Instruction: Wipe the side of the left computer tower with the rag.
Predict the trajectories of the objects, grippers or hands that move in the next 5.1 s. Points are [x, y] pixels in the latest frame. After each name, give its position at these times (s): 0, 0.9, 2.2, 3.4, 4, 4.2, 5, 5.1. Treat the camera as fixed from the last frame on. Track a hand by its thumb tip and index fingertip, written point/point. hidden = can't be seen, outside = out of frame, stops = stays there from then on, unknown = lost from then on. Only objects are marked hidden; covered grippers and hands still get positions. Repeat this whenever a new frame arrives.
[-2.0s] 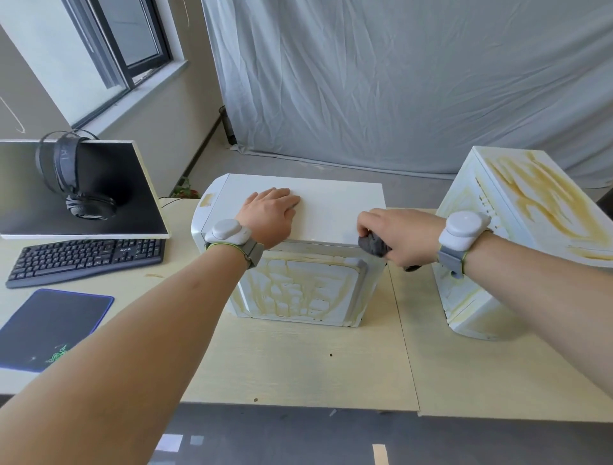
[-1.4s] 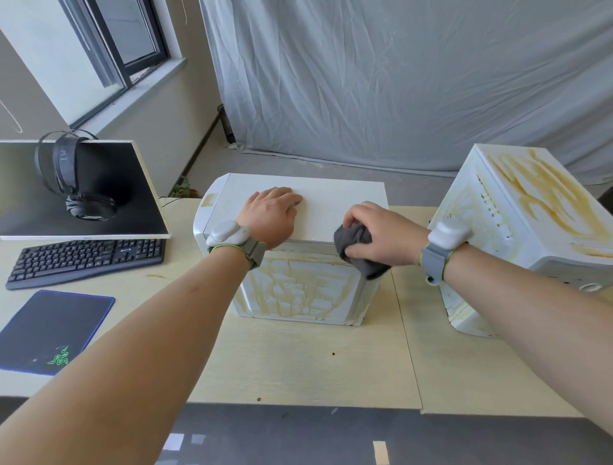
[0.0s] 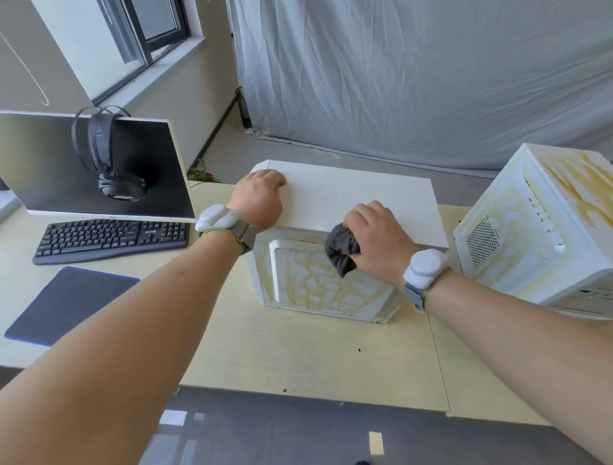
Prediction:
dark grey rag: [340, 249] [342, 246] [251, 243] [253, 238] [406, 254] [430, 256] [437, 294] [439, 294]
left hand: [272, 185]/[282, 182] [269, 183]/[281, 184] [271, 165]/[283, 184] [272, 176]/[282, 183] [342, 210]/[352, 185] [394, 220]/[397, 194] [390, 220]/[392, 206] [390, 220]/[393, 206]
right hand: [357, 246]/[356, 232] [352, 249]/[347, 223] [255, 236]/[274, 216] [257, 240]/[273, 209] [418, 261]/[413, 232] [442, 262]/[435, 235] [431, 290]/[448, 292] [434, 284]/[455, 283]

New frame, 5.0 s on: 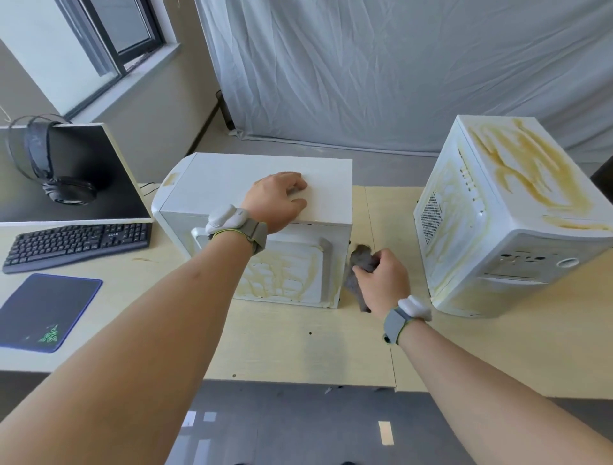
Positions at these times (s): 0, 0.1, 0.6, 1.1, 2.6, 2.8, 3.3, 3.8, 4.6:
dark grey rag: [360, 269] [356, 269] [350, 287] [319, 249] [337, 319] [330, 291] [362, 283] [331, 281] [328, 317]
right hand: [355, 266]/[370, 267] [351, 259]/[371, 257] [345, 266]/[364, 275] [331, 228]/[333, 235] [343, 304]/[337, 307] [339, 292]/[336, 287] [370, 276]/[363, 275] [345, 279]/[337, 272] [335, 315]/[337, 313]

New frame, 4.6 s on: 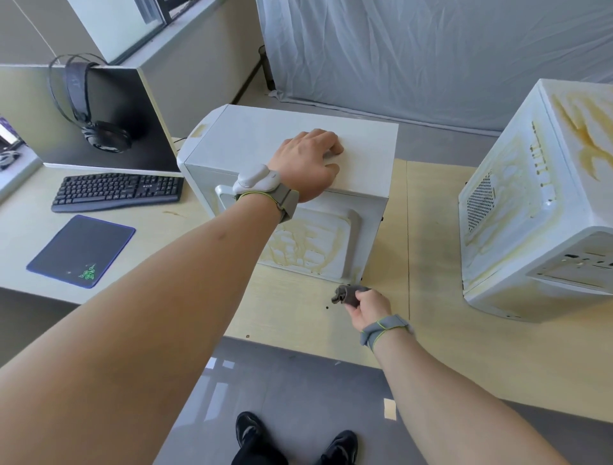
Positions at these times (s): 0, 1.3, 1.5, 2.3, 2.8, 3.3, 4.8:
dark grey rag: [348, 294] [361, 304] [349, 300] [346, 279] [352, 216] [335, 289] [299, 260]
left hand: [331, 165]/[338, 152] [331, 164]/[339, 151] [330, 164]/[338, 151] [332, 161]/[340, 149] [330, 164]/[340, 149] [337, 165]/[338, 152] [309, 143]/[323, 139]
right hand: [355, 294]/[357, 292] [368, 299]/[364, 295] [354, 295]/[355, 292] [350, 279]/[351, 277] [362, 213]/[360, 216] [347, 280]/[352, 280] [308, 256]/[305, 248]

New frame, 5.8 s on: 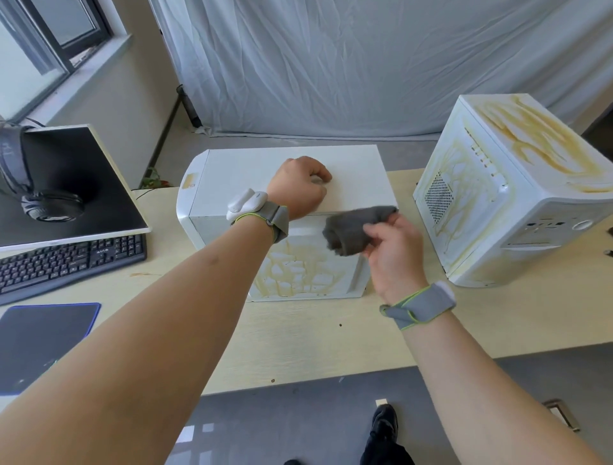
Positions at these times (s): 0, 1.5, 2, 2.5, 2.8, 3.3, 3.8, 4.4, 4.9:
dark grey rag: [353, 230] [334, 313] [354, 240] [343, 311] [322, 295] [377, 189] [331, 313] [339, 233] [330, 254]
left hand: [318, 189]/[334, 179] [312, 186]/[340, 175] [313, 188]/[341, 175] [313, 188]/[341, 175] [311, 188]/[341, 175] [309, 175]/[329, 161] [293, 184]/[318, 174] stops
right hand: [363, 229]/[366, 218] [337, 311]/[337, 307] [366, 229]/[370, 224] [350, 305]/[351, 304] [326, 296]/[330, 289] [383, 201]/[391, 187] [336, 318]/[332, 311] [345, 226]/[358, 226] [335, 245]/[342, 246]

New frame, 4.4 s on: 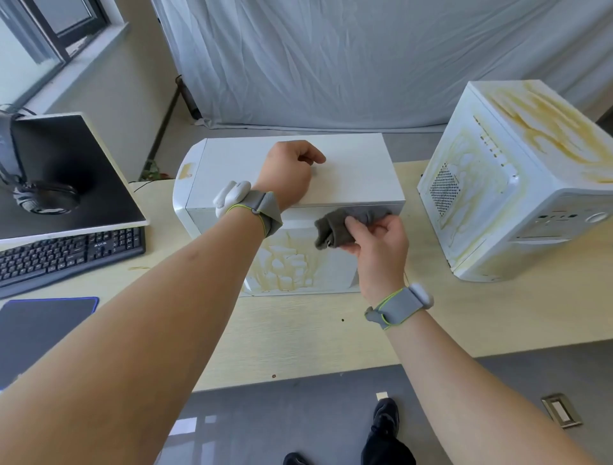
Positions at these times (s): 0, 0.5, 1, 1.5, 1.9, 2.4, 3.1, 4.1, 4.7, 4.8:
dark grey rag: [342, 226] [333, 248] [366, 225] [356, 257] [342, 245] [322, 251] [262, 253] [212, 287] [216, 312] [225, 310]
left hand: [292, 174]/[321, 161] [294, 174]/[321, 163] [298, 170]/[318, 159] [300, 168]/[315, 157] [304, 165]/[317, 156] [269, 164]/[270, 162] [244, 144]/[253, 151] [226, 143]/[241, 149] [239, 153]/[248, 157] [248, 160]/[256, 162]
right hand: [349, 219]/[362, 219] [338, 239]/[345, 240] [368, 217]/[381, 215] [363, 246]/[366, 246] [339, 239]/[352, 239] [323, 244]/[334, 248] [270, 250]/[273, 256] [216, 285]/[220, 288] [226, 296]/[222, 302] [226, 305]/[226, 306]

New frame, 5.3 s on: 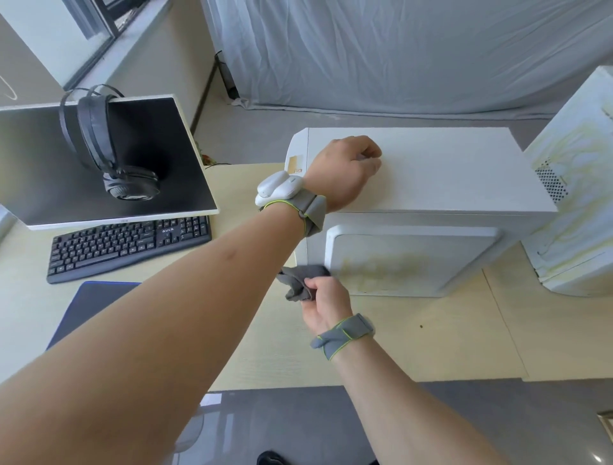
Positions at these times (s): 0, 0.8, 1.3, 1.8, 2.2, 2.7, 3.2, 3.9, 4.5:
dark grey rag: [301, 281] [322, 299] [362, 302] [322, 295] [351, 257] [350, 314] [354, 269] [391, 236] [473, 237]
left hand: [373, 159]/[378, 156] [369, 158]/[375, 154] [374, 161]/[380, 157] [371, 161]/[378, 157] [372, 161]/[380, 156] [368, 160]/[376, 157] [372, 161]/[379, 158] [362, 143]/[371, 149] [362, 144]/[371, 149]
right hand: [302, 284]/[302, 274] [315, 301]/[324, 298] [358, 305]/[362, 303] [327, 298]/[328, 287] [363, 268]/[355, 250] [360, 323]/[352, 315] [362, 275]/[364, 265] [384, 233]/[398, 225] [493, 229]/[522, 232]

